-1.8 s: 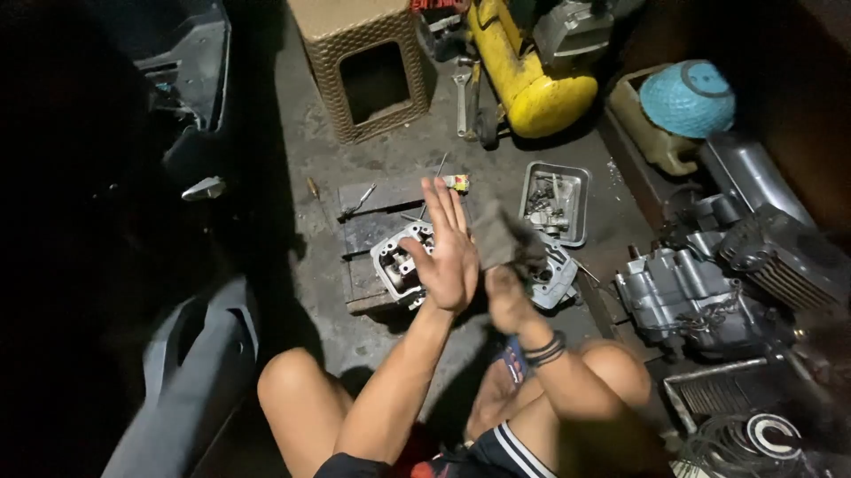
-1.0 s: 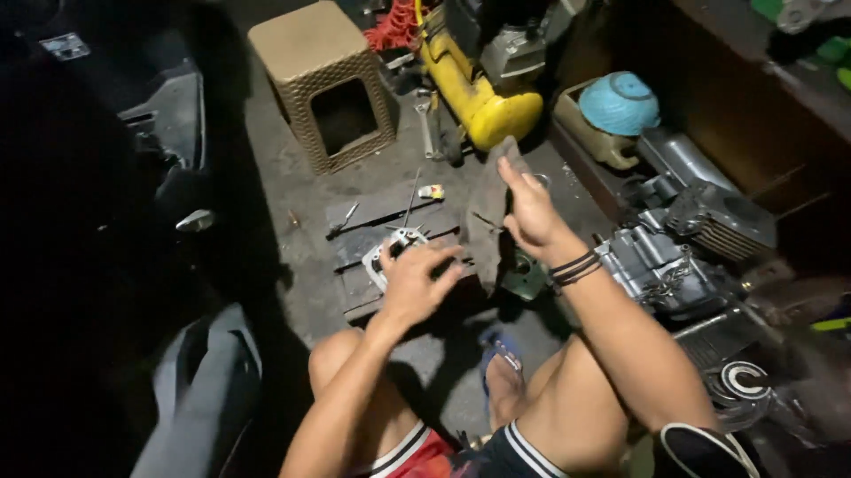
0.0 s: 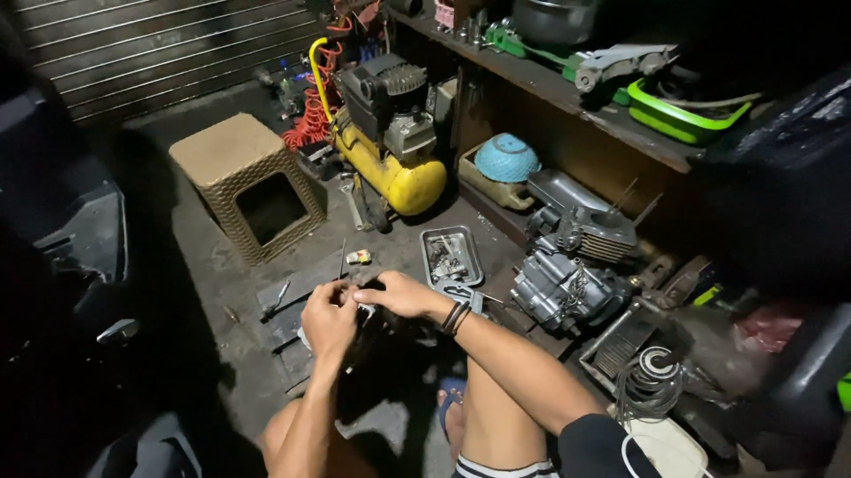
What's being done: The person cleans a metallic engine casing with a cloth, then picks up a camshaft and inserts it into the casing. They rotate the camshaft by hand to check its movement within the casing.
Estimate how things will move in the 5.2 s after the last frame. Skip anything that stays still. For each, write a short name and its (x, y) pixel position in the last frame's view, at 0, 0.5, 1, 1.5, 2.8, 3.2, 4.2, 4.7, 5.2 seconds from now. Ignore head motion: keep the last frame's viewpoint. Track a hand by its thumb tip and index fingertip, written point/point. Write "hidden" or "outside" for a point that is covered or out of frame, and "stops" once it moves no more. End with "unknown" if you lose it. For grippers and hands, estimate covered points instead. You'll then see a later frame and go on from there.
metal engine casing (cylinder head): (359, 313) (359, 313) (339, 332) (338, 332) (337, 332) (336, 331) (340, 328) stops
grey-brown cloth rag: (362, 283) (374, 277) (397, 284) (400, 291) (391, 294) (391, 295) (392, 292) stops
left hand: (356, 292)/(349, 290) (374, 304)/(368, 301) (307, 329)/(303, 321) (317, 336)/(302, 326) (308, 347)/(291, 337) (311, 349)/(295, 339) (313, 345)/(298, 336) stops
right hand: (349, 299)/(355, 294) (377, 280)/(379, 269) (400, 259)/(406, 266) (389, 270)/(397, 272) (385, 290)/(387, 298) (383, 290)/(387, 299) (385, 288)/(386, 289) (387, 287)/(388, 284) (393, 283)/(389, 285)

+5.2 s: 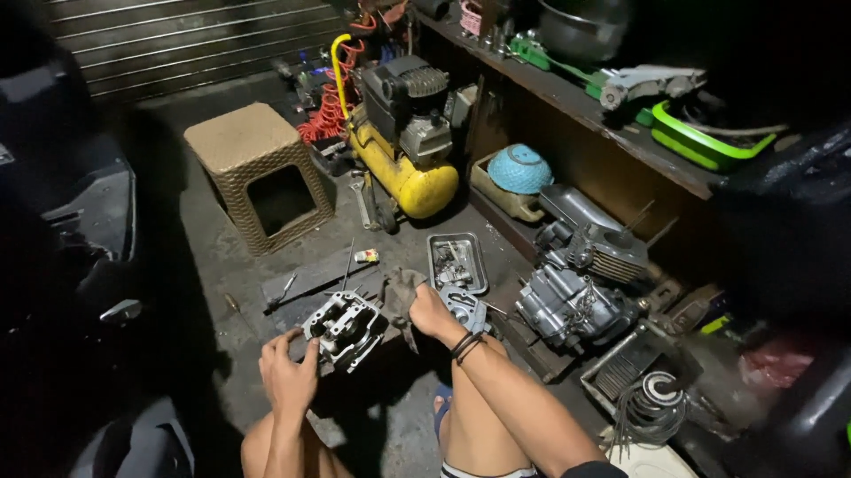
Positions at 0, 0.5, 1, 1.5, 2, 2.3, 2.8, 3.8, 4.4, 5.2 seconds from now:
metal engine casing (cylinder head): (346, 329) (348, 326) (345, 322) (331, 342) (340, 338) (341, 338) (341, 336) (329, 346) (347, 326) (346, 332)
grey-brown cloth rag: (402, 295) (421, 287) (420, 259) (373, 294) (377, 289) (361, 293) (360, 289) (318, 309) (380, 288) (374, 300)
left hand: (315, 343)/(300, 333) (322, 334)/(302, 324) (349, 347)/(300, 313) (356, 353)/(311, 322) (357, 355)/(312, 322) (358, 354)/(313, 322) (357, 355)/(311, 323) (353, 355)/(305, 324) (352, 344)/(306, 333) (332, 355)/(312, 332)
right hand: (399, 291)/(395, 293) (414, 257)/(421, 268) (390, 266)/(401, 270) (332, 314)/(350, 319) (342, 308)/(350, 309) (337, 311)/(347, 312) (342, 311)/(346, 309) (329, 325)/(332, 315) (356, 262)/(372, 262) (372, 292)/(386, 298)

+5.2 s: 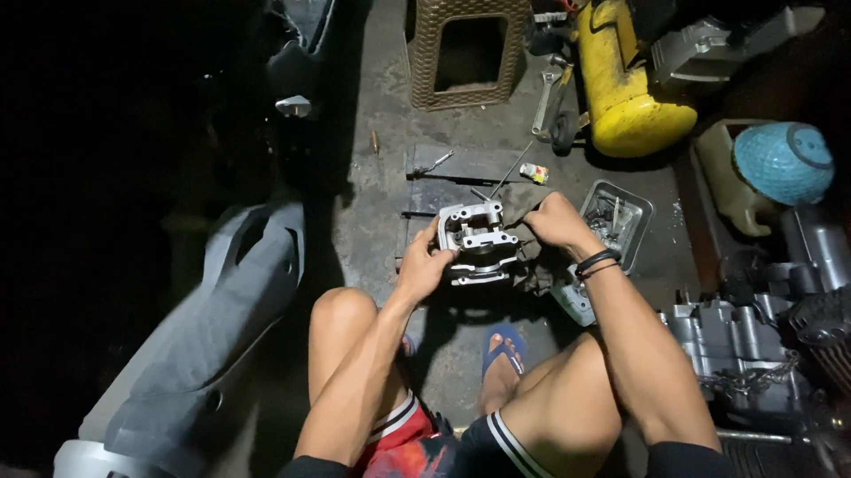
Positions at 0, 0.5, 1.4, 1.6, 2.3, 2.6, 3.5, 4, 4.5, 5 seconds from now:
metal engine casing (cylinder head): (476, 242) (477, 225) (478, 226) (478, 227) (459, 229) (450, 221) (426, 211) (435, 207) (454, 219) (439, 209)
grey-brown cloth rag: (524, 226) (535, 209) (537, 211) (536, 212) (575, 200) (546, 222) (548, 233) (514, 244) (533, 250) (524, 251)
left hand: (454, 257)/(441, 221) (453, 252)/(440, 205) (469, 222)/(442, 202) (470, 221)/(449, 201) (406, 206)/(431, 212) (397, 205)/(419, 213) (378, 229)/(386, 211) (422, 225)/(396, 212) (447, 230)/(417, 209) (425, 218)/(400, 203)
right hand: (527, 216)/(538, 230) (538, 221)/(538, 198) (537, 229)/(536, 212) (535, 229)/(534, 213) (563, 238)/(560, 228) (557, 242)/(556, 234) (551, 265)/(545, 261) (460, 285)/(504, 296) (452, 282)/(480, 294) (458, 291)/(480, 295)

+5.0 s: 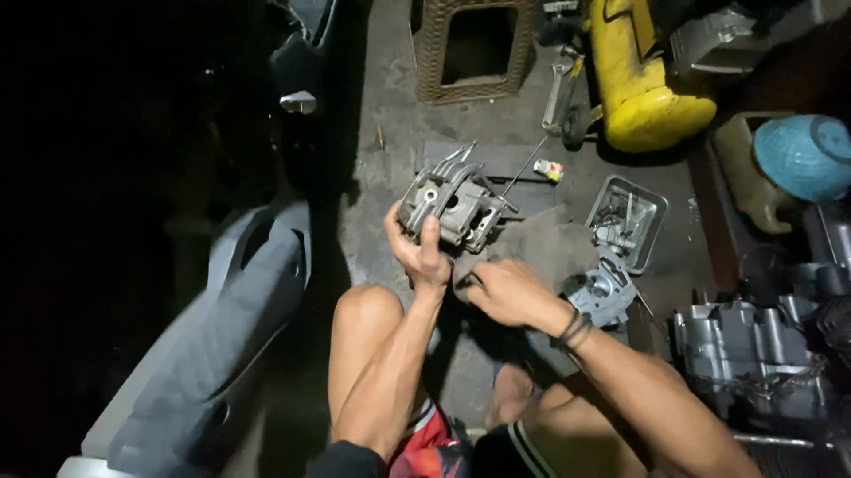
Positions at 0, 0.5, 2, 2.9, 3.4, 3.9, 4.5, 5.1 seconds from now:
right hand: (471, 289)/(494, 293) (479, 280)/(494, 290) (478, 285)/(480, 281) (484, 281)/(478, 269) (482, 271)/(494, 279) (484, 283)/(501, 288) (492, 280)/(499, 281) (497, 277)/(500, 275)

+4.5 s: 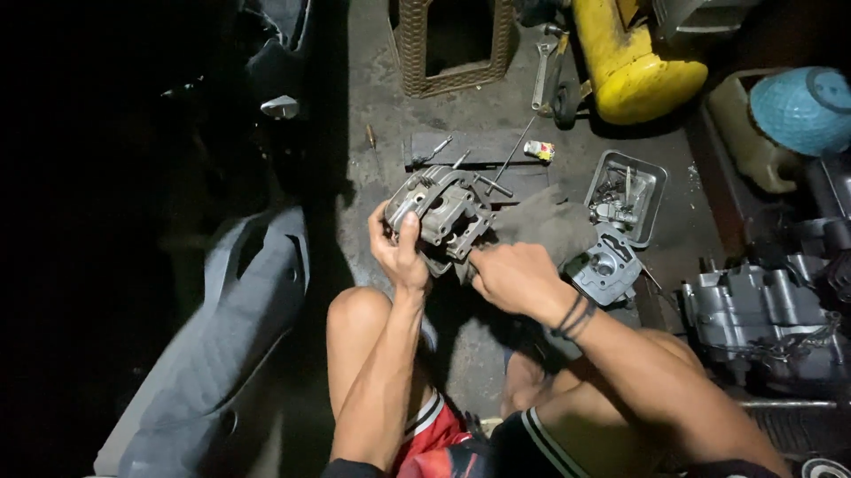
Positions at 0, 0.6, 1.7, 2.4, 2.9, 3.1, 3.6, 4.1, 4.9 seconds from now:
metal engine casing (cylinder head): (437, 215) (442, 215) (443, 221) (445, 221) (450, 228) (452, 238) (466, 254) (473, 256) (472, 243)
grey-brown cloth rag: (532, 226) (538, 225) (547, 228) (567, 215) (589, 206) (581, 209) (561, 227) (523, 235) (538, 224)
left hand: (416, 213)/(396, 202) (419, 212)/(399, 199) (385, 207)/(419, 202) (391, 214)/(403, 217) (403, 229)/(400, 214) (391, 229)/(417, 215) (400, 236)/(433, 217) (435, 241)/(438, 221) (421, 224)/(425, 232)
right hand: (484, 271)/(492, 272) (489, 268)/(494, 265) (545, 246)/(568, 255) (543, 231)/(556, 207) (541, 236)/(552, 207) (541, 239)/(551, 209) (536, 252)/(545, 217) (507, 244)/(534, 245) (564, 212)/(566, 206)

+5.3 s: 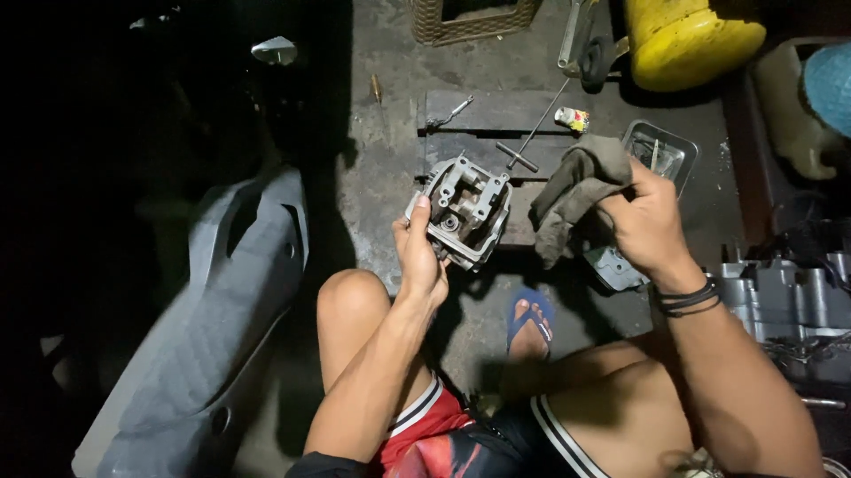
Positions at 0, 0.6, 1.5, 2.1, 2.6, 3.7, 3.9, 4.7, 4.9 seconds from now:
metal engine casing (cylinder head): (461, 211) (467, 211) (519, 258) (522, 258) (512, 253) (486, 235) (488, 237) (443, 207) (444, 203)
grey-brown cloth rag: (576, 190) (568, 210) (569, 187) stops
T-handle socket wrench: (536, 127) (536, 127) (536, 127) (536, 127) (536, 127) (536, 127) (536, 127) (549, 108) (629, 104)
left hand: (419, 196)/(415, 211) (415, 215)/(420, 214) (464, 215)/(489, 229) (472, 243)/(478, 215) (453, 233)/(465, 216) (425, 213)/(438, 223) (431, 218)/(439, 220) (394, 199)/(401, 194) (395, 194)/(403, 190)
right hand: (585, 187)/(584, 179) (597, 199)/(608, 176) (563, 218)/(583, 247) (572, 231)/(577, 250) (568, 233)/(560, 237) (567, 162)/(574, 155) (532, 170)/(538, 144) (574, 111)/(571, 90) (608, 109)/(619, 104)

